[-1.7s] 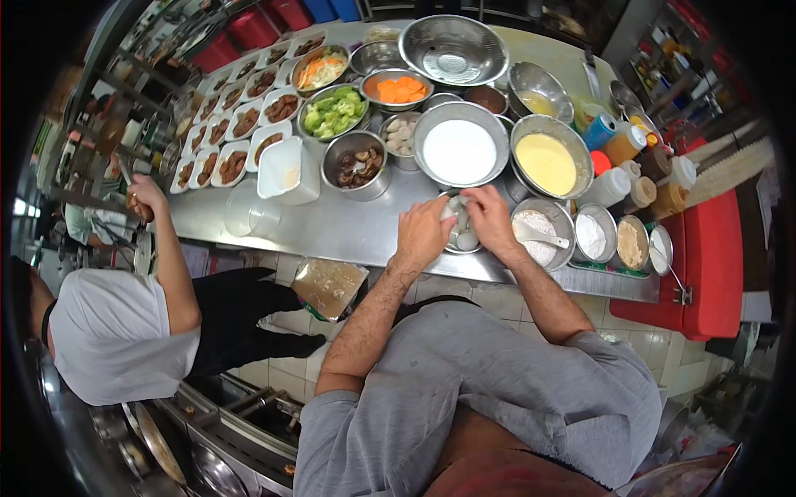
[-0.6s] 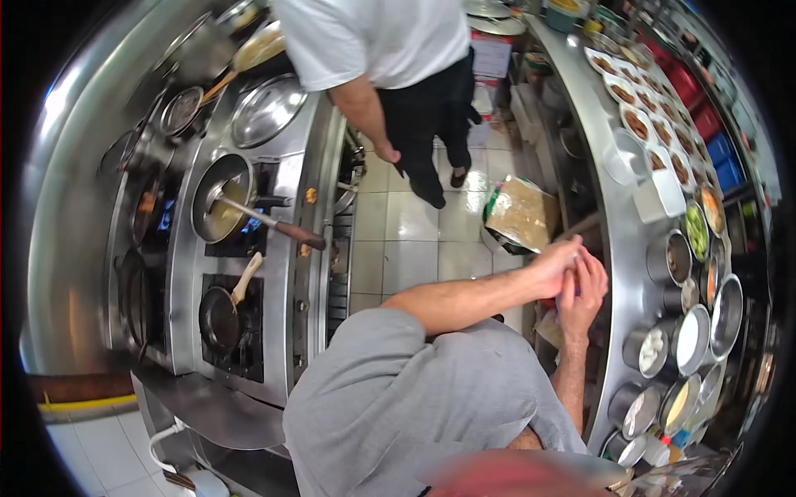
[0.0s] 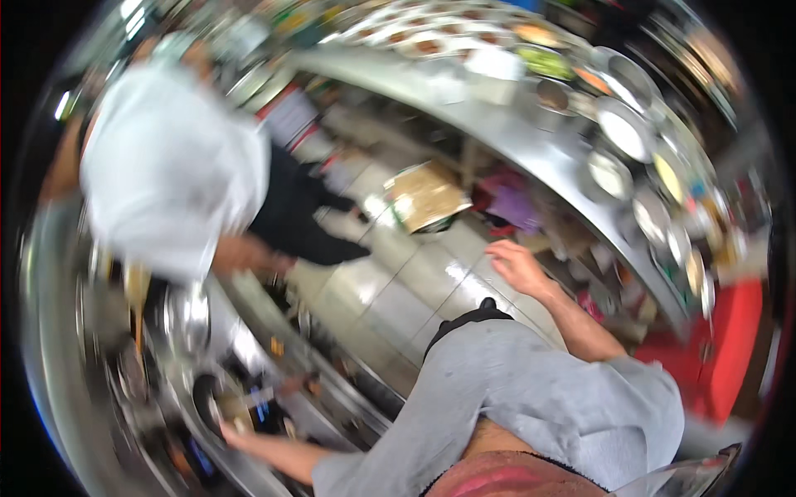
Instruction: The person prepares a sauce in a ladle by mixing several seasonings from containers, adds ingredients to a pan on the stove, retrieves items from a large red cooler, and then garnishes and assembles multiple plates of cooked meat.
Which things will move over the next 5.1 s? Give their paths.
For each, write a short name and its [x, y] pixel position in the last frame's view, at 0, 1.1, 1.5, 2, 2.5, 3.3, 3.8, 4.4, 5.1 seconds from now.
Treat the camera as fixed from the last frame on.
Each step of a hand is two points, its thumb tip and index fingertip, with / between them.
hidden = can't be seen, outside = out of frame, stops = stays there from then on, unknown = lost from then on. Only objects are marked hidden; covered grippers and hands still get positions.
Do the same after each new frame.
red cooler lid: [731, 342] [731, 342] [729, 357] [729, 359] hidden hidden hidden [741, 390] [628, 442]
bunch of leafy greens: hidden hidden hidden hidden hidden [715, 286] [747, 301] hidden [676, 368]
left hand: [219, 406]/[221, 405] [704, 380]/[710, 375] [713, 385]/[717, 377] [723, 396]/[727, 388] unknown
right hand: [498, 264]/[492, 252] [654, 423]/[654, 420] [691, 441]/[687, 433] [709, 445]/[707, 433] unknown

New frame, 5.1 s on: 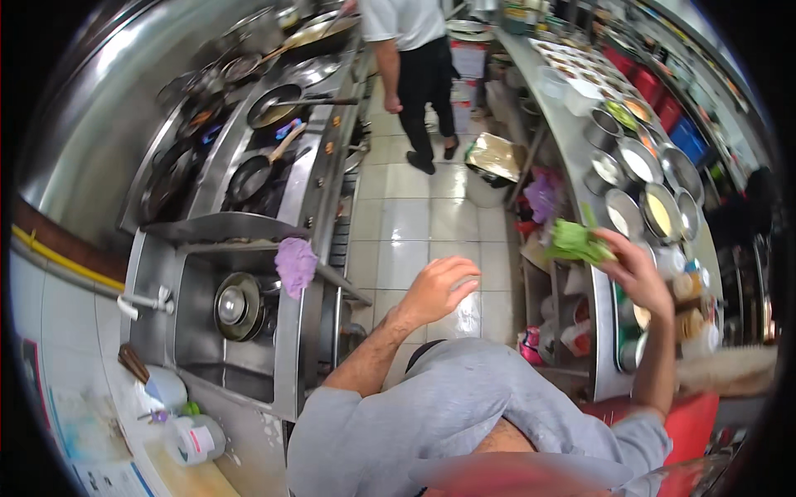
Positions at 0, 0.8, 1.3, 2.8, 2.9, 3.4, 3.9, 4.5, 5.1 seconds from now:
long steel ladle: [311, 102] [311, 102] [311, 102] [302, 87] [300, 90] [299, 97] [297, 82] stops
bunch of leafy greens: [577, 242] [317, 98] [273, 105] [272, 117] stops
left hand: [475, 288]/[476, 277] [339, 193]/[330, 189] [290, 179]/[281, 178] [307, 164]/[298, 168] [308, 171]/[299, 174] [327, 230]/[318, 235] [323, 250]/[313, 254] [316, 206]/[308, 209] [327, 207]/[317, 210]
right hand: [609, 270]/[598, 238] [338, 103]/[330, 98] [287, 106]/[281, 105] [327, 103]/[319, 99] [325, 106]/[317, 101] [327, 104]/[315, 99] [327, 95]/[320, 88] [341, 92]/[327, 87] [330, 89]/[314, 87]

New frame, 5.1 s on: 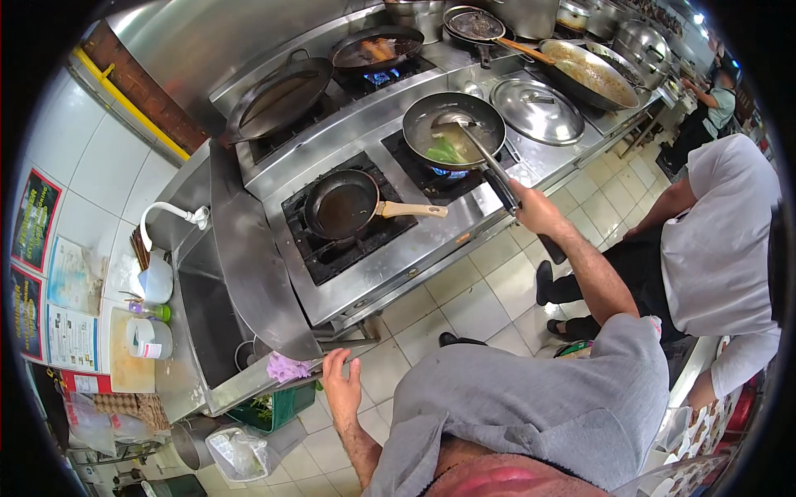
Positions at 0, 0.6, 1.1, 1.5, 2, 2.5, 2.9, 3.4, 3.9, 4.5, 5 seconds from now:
long steel ladle: [495, 170] [493, 168] [485, 169] [357, 222] [168, 415] outside outside outside outside outside outside
left hand: [357, 362]/[348, 354] [352, 367]/[344, 360] [333, 397]/[324, 391] [284, 452]/[275, 448] outside outside outside outside outside outside outside
right hand: [525, 212]/[514, 181] [521, 214]/[512, 184] [500, 215]/[502, 183] [369, 265]/[355, 245] [203, 431]/[195, 419] [206, 494]/[207, 493] outside outside outside outside outside

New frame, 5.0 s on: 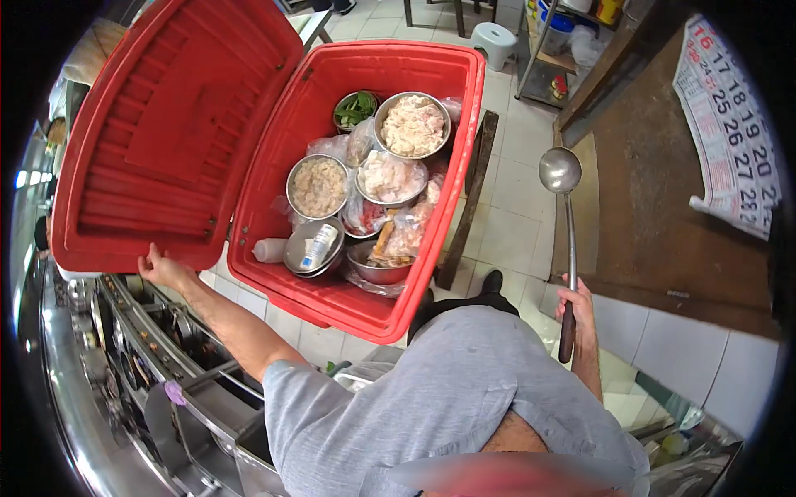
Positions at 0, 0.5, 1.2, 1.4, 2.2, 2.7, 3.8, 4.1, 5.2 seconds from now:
long steel ladle: [571, 246] [573, 143] [545, 96] [535, 88] [528, 88] [533, 93] [542, 97] [541, 96] [537, 88]
steel bowl of pale chopped meat: [413, 125] [409, 127] [375, 114] [346, 102] [368, 113] stops
steel bowl of pink meat with plastic wrap: hidden hidden [420, 122] [420, 122] [424, 129] [389, 91] [333, 101] stops
clear plastic bag of raw meat: [453, 109] [453, 109] [453, 109] [453, 109] [453, 109] [453, 109] [442, 108] [440, 125] [420, 148]
left hand: [156, 241]/[146, 253] [382, 155]/[385, 158] [368, 157]/[362, 152] [346, 137]/[340, 136] [398, 137]/[394, 141] [359, 112]/[354, 112] [438, 122]/[428, 121] [443, 161]/[437, 165] [457, 158]/[455, 164]
right hand: [561, 290]/[564, 276] [581, 189]/[576, 175] [562, 125]/[559, 121] [553, 113]/[550, 110] [550, 113]/[545, 109] [552, 117]/[549, 115] [560, 121]/[557, 118] stops

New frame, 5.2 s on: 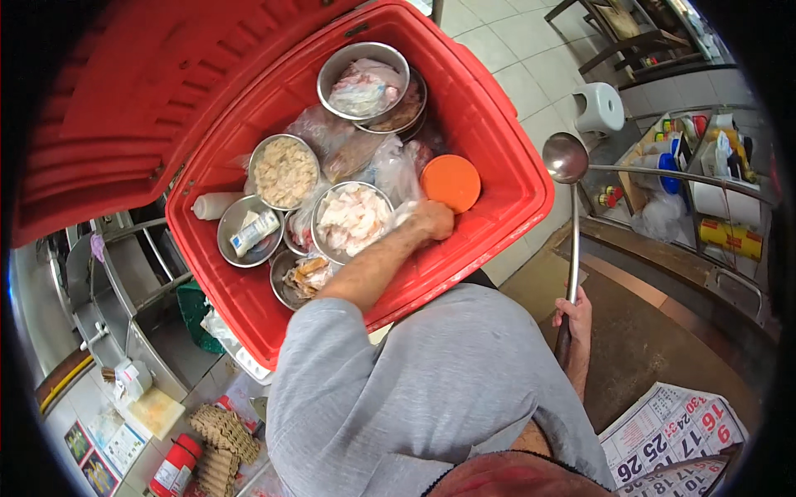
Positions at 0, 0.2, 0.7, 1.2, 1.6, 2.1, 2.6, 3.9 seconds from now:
long steel ladle: [575, 248] [571, 250] [576, 239] [576, 230] [579, 237] [579, 247] [627, 250] [500, 181]
clear plastic bag of raw meat: [405, 219] [417, 231] hidden hidden hidden hidden [421, 225] [421, 225]
round orange lid: [450, 183] [450, 183] [450, 183] [460, 185] [458, 186] [456, 185] [452, 188] [432, 209]
left hand: [445, 223]/[441, 221] [435, 214]/[430, 204] [449, 167]/[443, 156] [452, 154]/[450, 152] [447, 150]/[447, 152] [453, 152]/[444, 149] [451, 175]/[444, 165] [408, 212]/[413, 201]
right hand: [559, 299]/[564, 283] [555, 304]/[561, 287] [565, 297]/[570, 281] [564, 298]/[570, 281] [564, 303]/[570, 287] [562, 308]/[568, 290] [585, 326]/[595, 304] [527, 199]/[529, 194]

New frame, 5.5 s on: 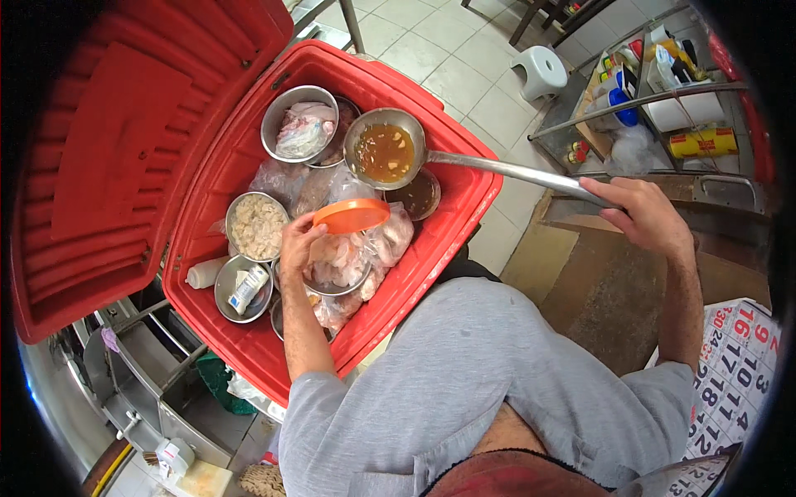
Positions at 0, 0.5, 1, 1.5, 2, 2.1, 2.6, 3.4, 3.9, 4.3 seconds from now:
red cooler lid: [124, 143] [124, 143] [124, 143] [124, 143] [129, 109] [101, 124] [128, 171] [286, 209] stops
long steel ladle: [504, 170] [554, 156] [586, 168] [593, 186] [607, 193] [586, 204] [368, 447] [229, 458] [141, 358] [93, 300]
round orange lid: [352, 216] [407, 183] [417, 191] [413, 196] [413, 196] [413, 196] [413, 196] hidden hidden hidden
left hand: [327, 227]/[327, 213] [393, 170]/[389, 159] [424, 200]/[406, 158] [328, 108]/[320, 86] unknown
right hand: [611, 216]/[587, 180] [656, 251]/[645, 205] [662, 271]/[659, 231] [657, 270]/[656, 236] [673, 281]/[674, 245] [673, 289]/[670, 251] [498, 442]/[444, 438] [243, 460]/[228, 448] [139, 347]/[135, 338] [85, 284]/[85, 278]

